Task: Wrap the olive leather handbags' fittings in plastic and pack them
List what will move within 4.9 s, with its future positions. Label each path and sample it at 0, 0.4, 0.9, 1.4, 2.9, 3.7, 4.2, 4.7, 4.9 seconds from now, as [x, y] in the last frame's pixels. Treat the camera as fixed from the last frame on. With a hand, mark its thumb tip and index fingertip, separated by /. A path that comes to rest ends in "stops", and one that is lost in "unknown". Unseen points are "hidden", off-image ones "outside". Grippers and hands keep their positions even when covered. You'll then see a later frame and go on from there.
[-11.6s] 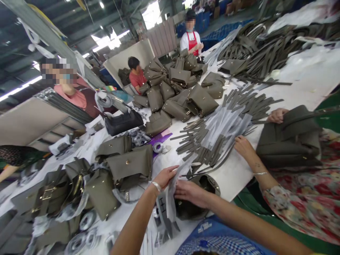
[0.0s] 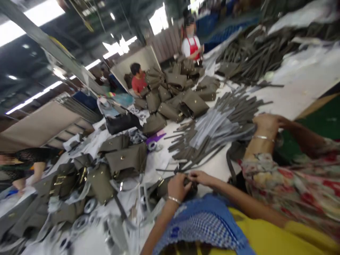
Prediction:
olive leather handbag: [167, 190] [176, 188] [173, 186] [172, 188] [173, 188] [173, 190] stops
olive strap in plastic sleeve: [158, 207] [154, 211] [151, 211] [150, 209] [149, 211] [142, 216] [142, 216] [142, 220] [142, 220]
small white hand tool: hidden hidden hidden hidden [176, 166] [176, 162] [190, 173] [193, 179] [190, 180]
left hand: [190, 187]/[187, 183] [187, 189]/[184, 185] [187, 188]/[184, 184] [186, 188]/[183, 193] [183, 190]/[183, 194] [183, 190]/[180, 197] [184, 190]/[183, 194] stops
right hand: [188, 172]/[188, 174] [196, 181]/[196, 183] [208, 176]/[205, 175] [190, 186]/[191, 188] [187, 186]/[189, 185] [182, 164]/[181, 159] [191, 180]/[191, 183] [191, 183]/[193, 186] [189, 184]/[191, 186]

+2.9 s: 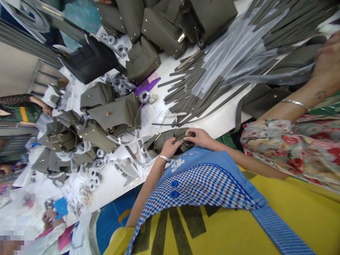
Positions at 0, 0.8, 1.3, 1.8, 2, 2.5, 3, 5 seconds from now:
small white hand tool: [173, 118] [173, 113] [190, 130] [193, 136] [189, 137] [185, 140] [189, 138] hidden
right hand: [185, 139]/[187, 137] [180, 114]/[179, 109] [190, 136]/[190, 137] [190, 138]/[191, 139] [187, 139]/[189, 139] [185, 143]/[186, 142] [188, 140]/[189, 140] unknown

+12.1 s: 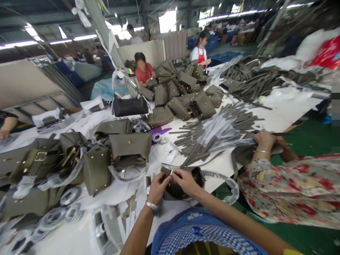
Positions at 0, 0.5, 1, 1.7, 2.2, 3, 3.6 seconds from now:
olive leather handbag: [182, 184] [196, 175] [181, 184] [178, 190] [180, 187] stops
olive strap in plastic sleeve: [223, 181] [228, 180] [214, 184] [195, 192] [190, 189] [191, 193] [189, 191]
right hand: [172, 175]/[172, 180] [165, 176]/[165, 166] [172, 151]/[165, 155] [183, 170]/[181, 170] [191, 167]/[190, 165] [191, 168]/[188, 167] [187, 166]/[185, 165]

